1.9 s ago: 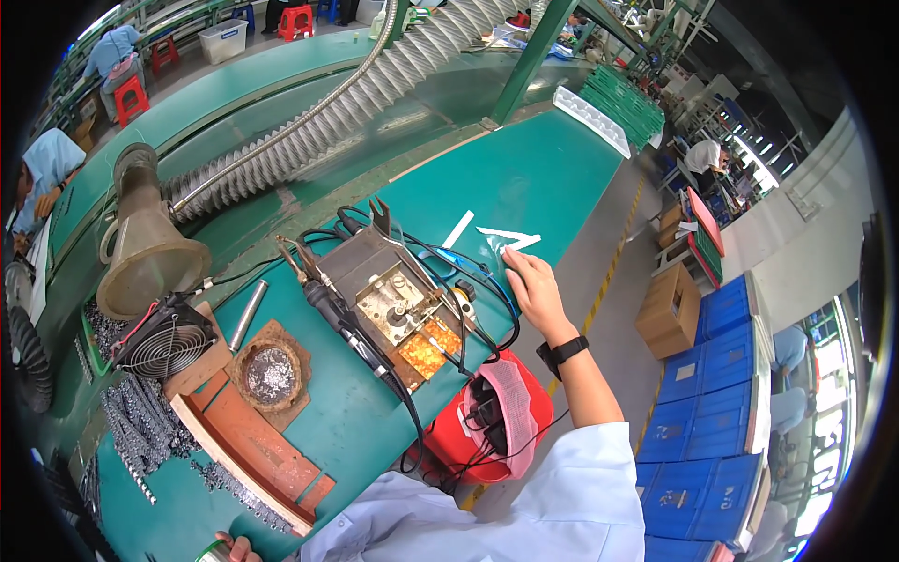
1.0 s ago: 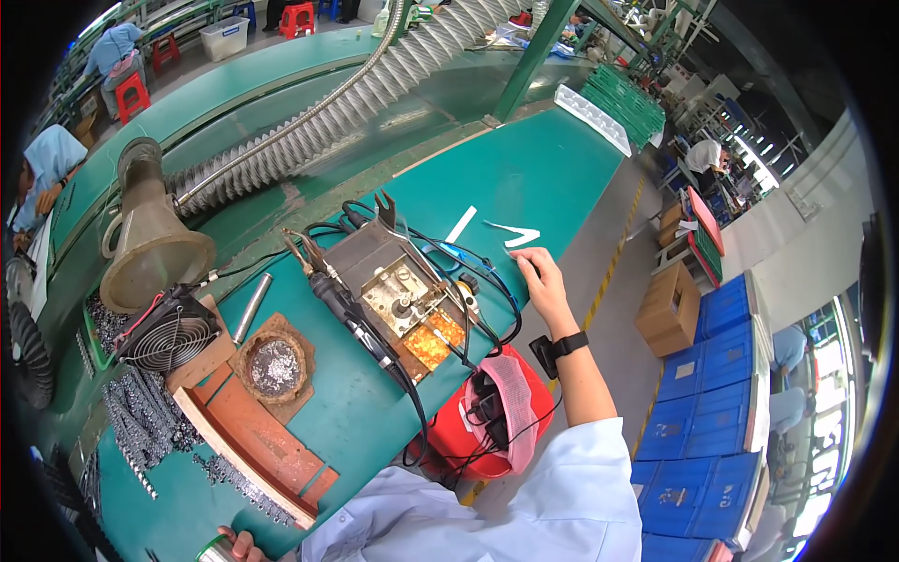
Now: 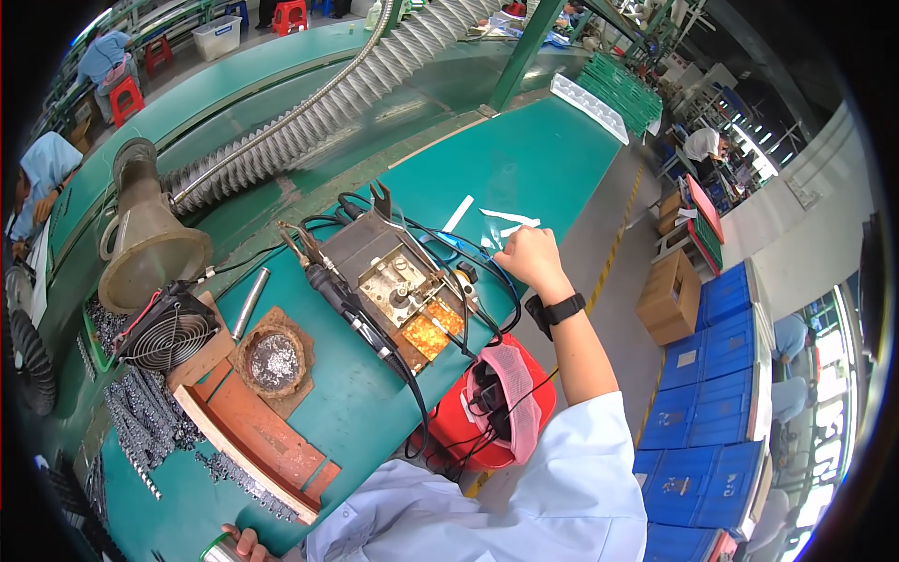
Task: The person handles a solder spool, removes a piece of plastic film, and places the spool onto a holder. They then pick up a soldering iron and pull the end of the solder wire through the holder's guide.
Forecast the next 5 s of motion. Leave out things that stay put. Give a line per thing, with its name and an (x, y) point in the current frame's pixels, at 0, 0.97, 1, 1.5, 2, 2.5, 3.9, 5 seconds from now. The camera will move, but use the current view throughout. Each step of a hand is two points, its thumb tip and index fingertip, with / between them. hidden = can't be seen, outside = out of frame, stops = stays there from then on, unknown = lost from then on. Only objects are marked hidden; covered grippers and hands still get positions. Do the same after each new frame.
green solder wire spool: (221, 551) (222, 551) (222, 551) (220, 548) (221, 549) (222, 551) (250, 560) (257, 561)
black soldering iron: (327, 284) (327, 284) (327, 284) (327, 284) (327, 284) (327, 284) (346, 272) (305, 336)
right hand: (502, 257)/(513, 258) (514, 259)/(516, 260) (514, 259)/(516, 260) (514, 263)/(516, 257) (520, 273)/(513, 256) (527, 236)/(530, 213) (371, 314)/(361, 278) (329, 378)/(317, 342)

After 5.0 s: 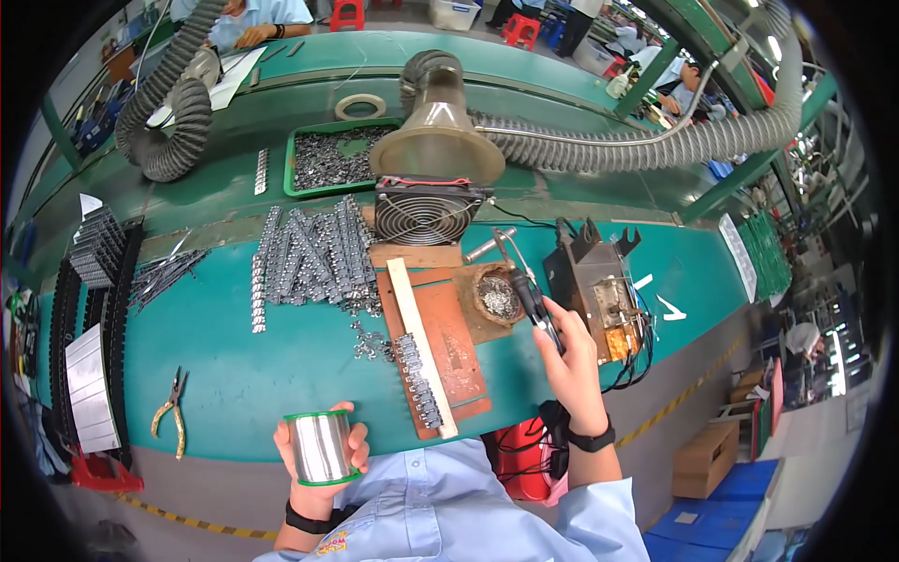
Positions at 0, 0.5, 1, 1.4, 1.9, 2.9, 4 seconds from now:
green solder wire spool: (322, 448) (318, 445) (311, 445) (338, 422) (345, 443) (339, 480) (317, 460)
black soldering iron: (527, 294) (496, 276) (591, 310) (580, 302) (539, 351) (392, 391) (679, 357)
left hand: (273, 416)/(347, 404) (269, 413)/(343, 405) (265, 417)/(335, 406) (285, 404)/(362, 391) (299, 432)/(361, 396) (294, 491)/(347, 416) (275, 469)/(318, 404)
right hand: (540, 332)/(547, 302) (514, 308)/(525, 278) (581, 361)/(584, 331) (555, 370)/(550, 350) (479, 437)/(496, 401) (400, 486)/(414, 448) (617, 386)/(641, 378)

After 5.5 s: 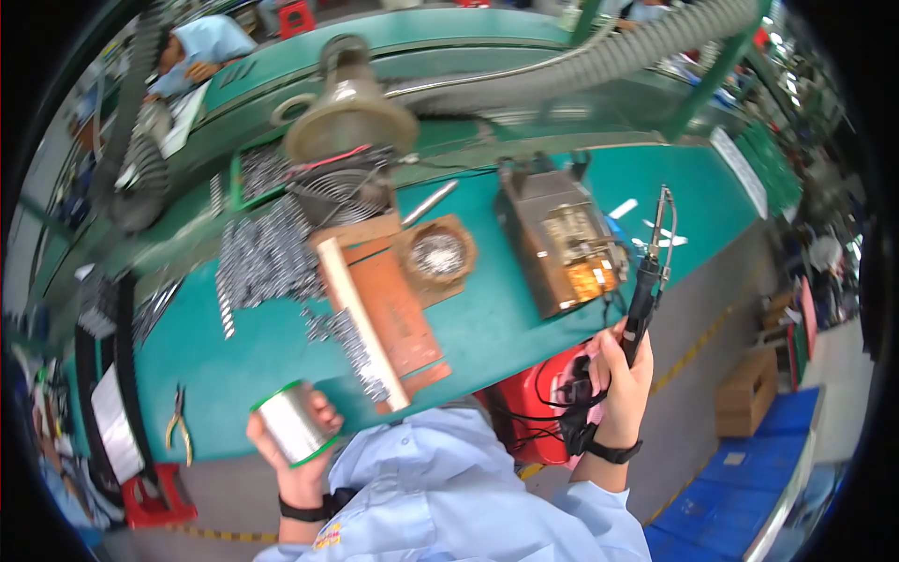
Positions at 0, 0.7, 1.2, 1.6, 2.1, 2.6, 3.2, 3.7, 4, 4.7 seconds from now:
green solder wire spool: (295, 424) (358, 458) (382, 393) (355, 387) (327, 390) (328, 367) (330, 355) (339, 352) (347, 346) (354, 360)
black soldering iron: (646, 285) (491, 337) (639, 348) (690, 310) (666, 215) (641, 176) (635, 179) (625, 166) (623, 161) (633, 157)
left hand: (244, 413)/(299, 382) (283, 459)/(368, 379) (287, 409)/(354, 318) (274, 391)/(349, 322) (255, 391)/(312, 327) (266, 360)/(314, 311) (271, 346)/(318, 302) (280, 342)/(327, 302) (288, 337)/(334, 297) (289, 349)/(347, 290)
right hand: (605, 337)/(613, 331) (437, 430)/(464, 403) (564, 403)/(585, 394) (675, 345)/(670, 335) (667, 241)/(676, 234) (647, 198)/(654, 190) (645, 208)/(655, 201) (635, 193)/(645, 190) (633, 188)/(643, 185) (690, 161)/(701, 153)

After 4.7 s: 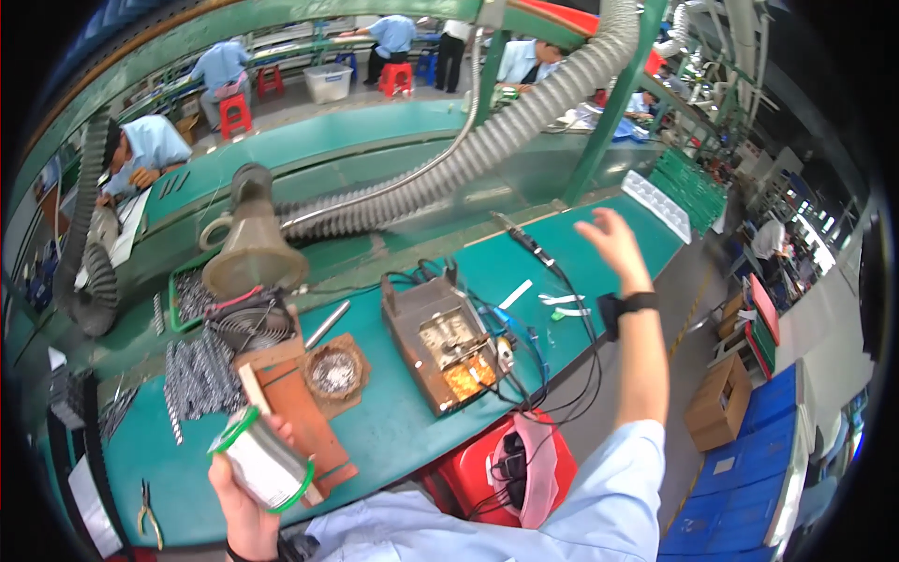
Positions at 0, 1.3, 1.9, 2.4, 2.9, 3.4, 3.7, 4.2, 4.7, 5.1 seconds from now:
green solder wire spool: (263, 461) (393, 390) (417, 325) (385, 264) (385, 235) (382, 252) (386, 255) (394, 239) stops
left hand: (213, 452)/(255, 409) (398, 441)/(420, 363) (444, 385)/(420, 309) (386, 273)/(373, 233) (403, 238)/(373, 207) (396, 257)/(379, 240) (390, 265)/(382, 238) (488, 366)/(505, 350) (480, 361)/(477, 357) (442, 293)/(445, 286)
right hand: (577, 230)/(593, 215) (421, 387)/(386, 379) (474, 409)/(447, 401) (566, 409)/(548, 420) (507, 438)/(502, 426) (521, 396)/(517, 385) (536, 393)/(536, 383) (532, 389)/(538, 380) (522, 415)/(537, 407) (569, 420)/(566, 421)

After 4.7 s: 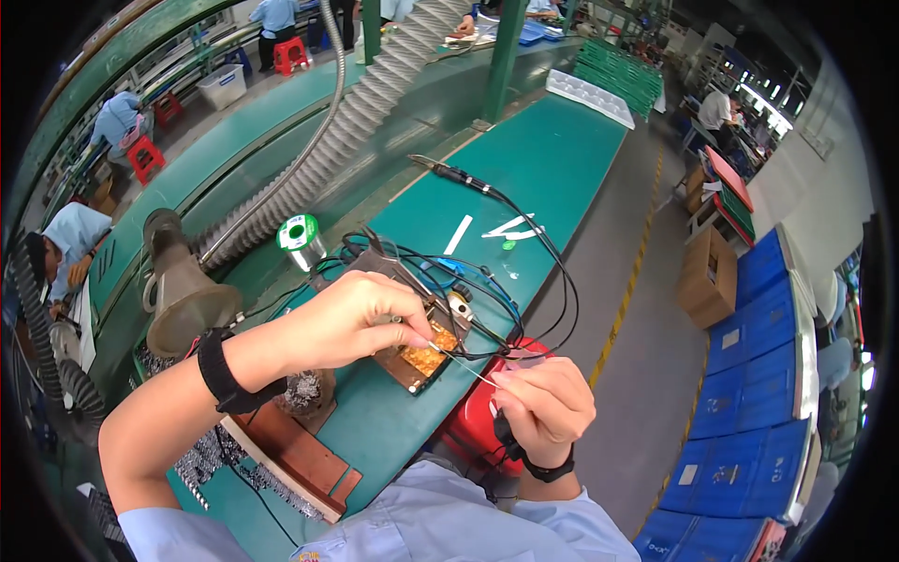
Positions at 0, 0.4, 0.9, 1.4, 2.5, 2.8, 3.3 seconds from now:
left hand: (422, 343)/(420, 338) (357, 278)/(357, 269) (279, 223)/(280, 215) (285, 238)/(287, 235) (308, 253)/(309, 250) (322, 255)/(322, 255) (326, 261)/(324, 261)
right hand: (491, 386)/(504, 376) (547, 374)/(545, 374) (551, 359)/(546, 367) (543, 358)/(540, 367) (483, 331)/(482, 313) (449, 334)/(436, 294) (448, 335)/(442, 295)

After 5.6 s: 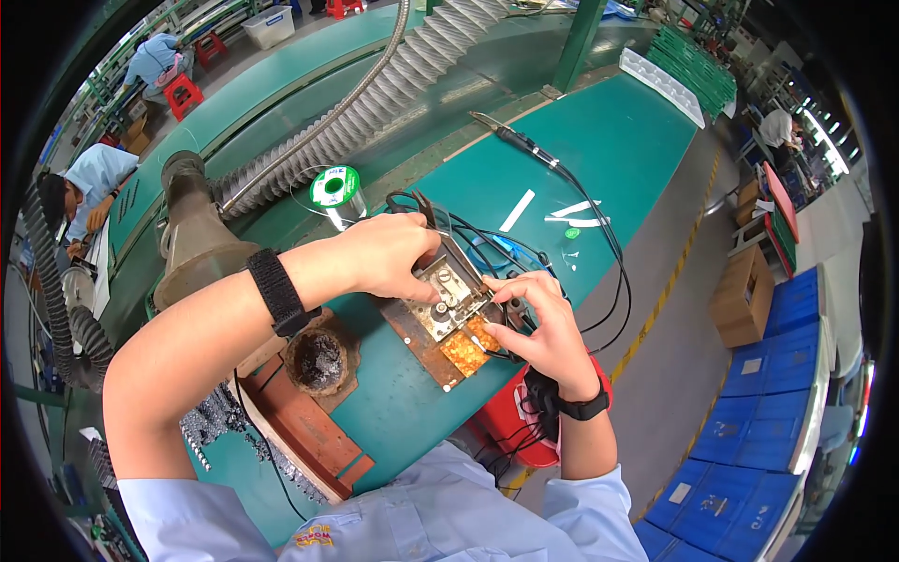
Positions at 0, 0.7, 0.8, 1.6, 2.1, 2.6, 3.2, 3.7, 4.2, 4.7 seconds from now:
left hand: (433, 301)/(416, 263) (429, 281)/(419, 256) (416, 271)/(412, 253) (409, 265)/(410, 265) (405, 262)/(404, 260) (409, 263)/(406, 260) (402, 259)/(404, 257) stops
right hand: (494, 329)/(505, 302) (493, 330)/(506, 301) (493, 331)/(506, 302) (493, 330)/(510, 305) (495, 329)/(510, 306) (513, 333)/(532, 311) (512, 387)/(526, 385) (502, 367)/(510, 373) (497, 359)/(505, 368) (492, 358)/(502, 366)

